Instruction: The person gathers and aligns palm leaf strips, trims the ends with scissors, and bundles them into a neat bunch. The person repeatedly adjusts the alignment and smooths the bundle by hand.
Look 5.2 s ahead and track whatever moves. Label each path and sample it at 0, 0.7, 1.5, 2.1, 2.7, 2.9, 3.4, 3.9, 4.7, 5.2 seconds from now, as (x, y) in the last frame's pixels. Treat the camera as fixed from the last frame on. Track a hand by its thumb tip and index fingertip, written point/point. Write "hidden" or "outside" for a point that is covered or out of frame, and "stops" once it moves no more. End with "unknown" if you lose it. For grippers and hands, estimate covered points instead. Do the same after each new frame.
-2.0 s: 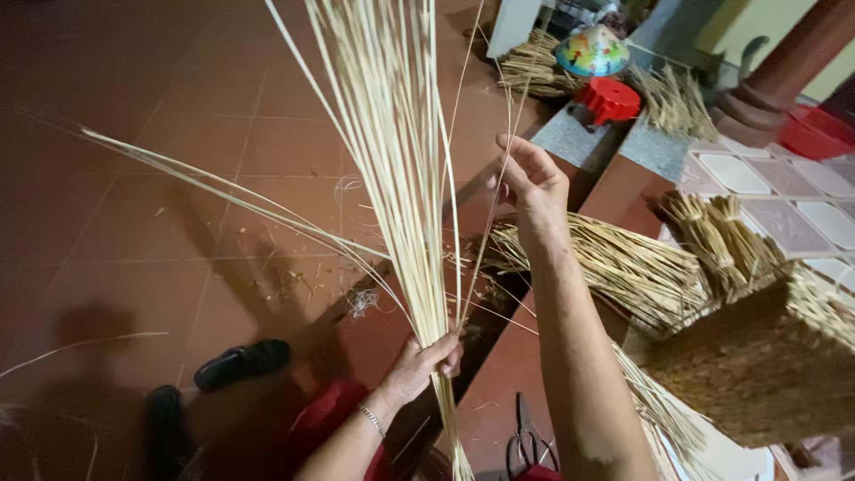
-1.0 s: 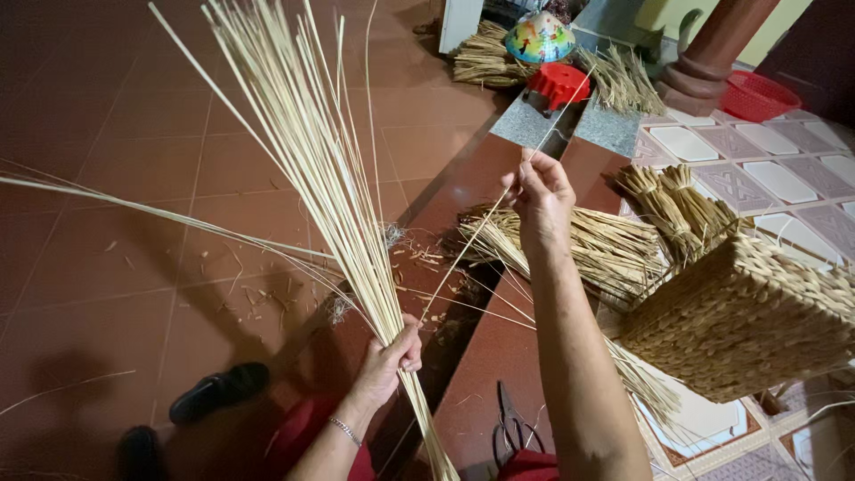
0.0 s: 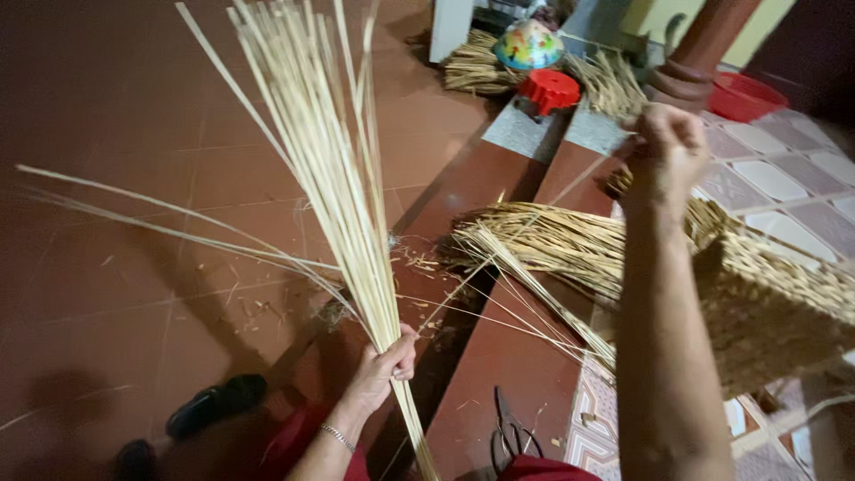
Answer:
large bundle of pale palm leaf strips: (351, 240) (351, 248) (228, 311) (232, 332) (291, 357) (390, 392) (487, 450) (480, 452) (450, 453) (464, 449)
single thin palm leaf strip: (541, 211) (471, 184) (536, 331) (542, 340) stops
left hand: (410, 338)/(413, 340) (408, 336)/(404, 344) (276, 316)/(289, 317) (231, 317)/(266, 320) (273, 330)/(275, 313) (300, 332)/(300, 328) (404, 372)/(435, 363) (396, 394)/(430, 364) (364, 401)/(407, 377) (369, 399)/(414, 387)
right hand: (653, 107)/(657, 112) (431, 318)/(423, 299) (627, 244)/(620, 237) (330, 450)/(352, 369) (473, 409)/(465, 388) outside/(564, 451) (484, 460)/(498, 403) (411, 420)/(431, 369) (377, 414)/(399, 380) (394, 397)/(412, 366)

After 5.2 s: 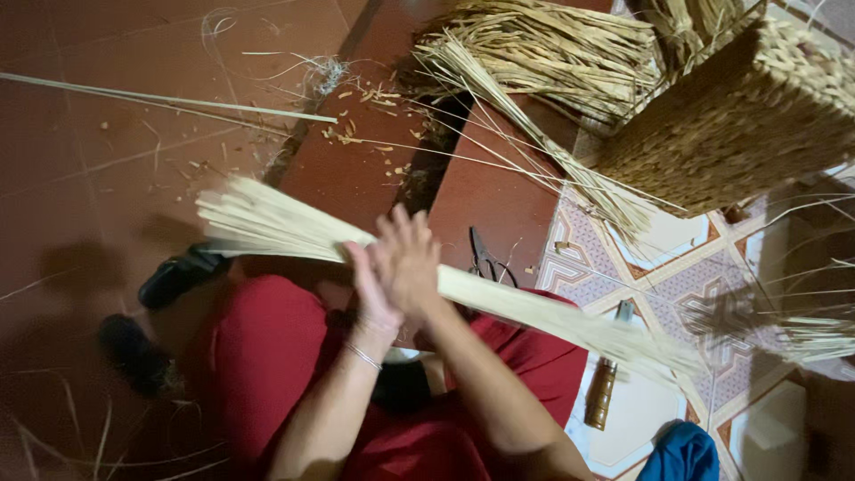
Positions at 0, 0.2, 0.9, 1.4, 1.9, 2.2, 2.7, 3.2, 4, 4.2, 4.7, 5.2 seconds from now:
large bundle of pale palm leaf strips: (444, 282) (456, 274) (439, 259) (410, 245) (423, 260) (359, 241) (306, 236) (292, 228) (285, 228) (273, 226) (264, 215) (235, 217)
left hand: (343, 250)/(389, 232) (351, 249)/(405, 225) (365, 237)/(420, 227) (339, 218)/(378, 220) (412, 232)/(443, 221) (385, 237)/(430, 218) (363, 242)/(417, 226) (336, 241)/(387, 220) (351, 227)/(394, 206) (325, 219)/(367, 223) (393, 228)/(410, 194) (311, 220)/(360, 187)
right hand: (369, 245)/(384, 212) (384, 238)/(402, 211) (394, 222)/(408, 201) (456, 285)/(457, 220) (436, 288)/(452, 247) (408, 261)/(428, 216) (387, 238)/(397, 212) (368, 228)/(381, 200) (367, 217)/(378, 175) (390, 260)/(404, 195) (403, 251)/(420, 228) (345, 214)/(358, 168)

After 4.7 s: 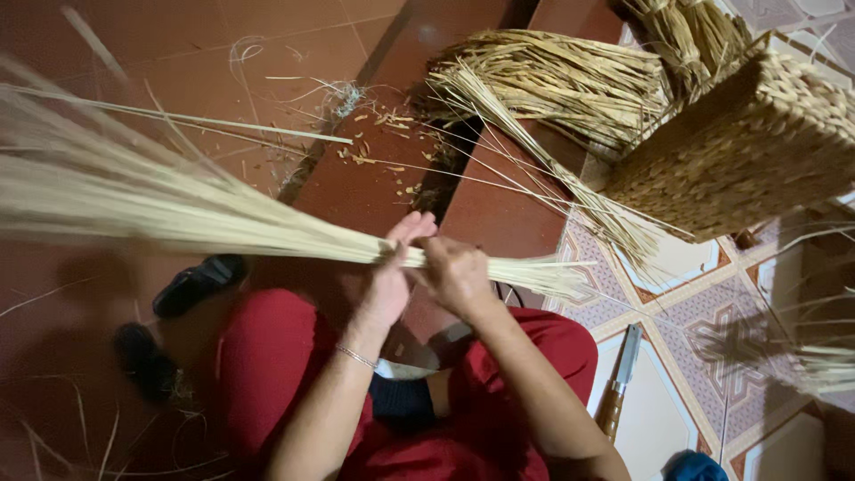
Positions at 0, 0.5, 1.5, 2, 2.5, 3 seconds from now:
large bundle of pale palm leaf strips: (278, 228) (250, 230) (237, 235) (194, 171) (225, 151) (237, 138)
left hand: (402, 244)/(419, 212) (323, 235)/(371, 204) (320, 225)/(363, 224) (379, 241)/(399, 208) (397, 240)/(406, 218) (399, 246)/(402, 222)
right hand: (411, 268)/(427, 246) (355, 230)/(370, 186) (350, 244)/(359, 203) (430, 283)/(439, 282) (452, 265)/(448, 285) (464, 259)/(452, 277)

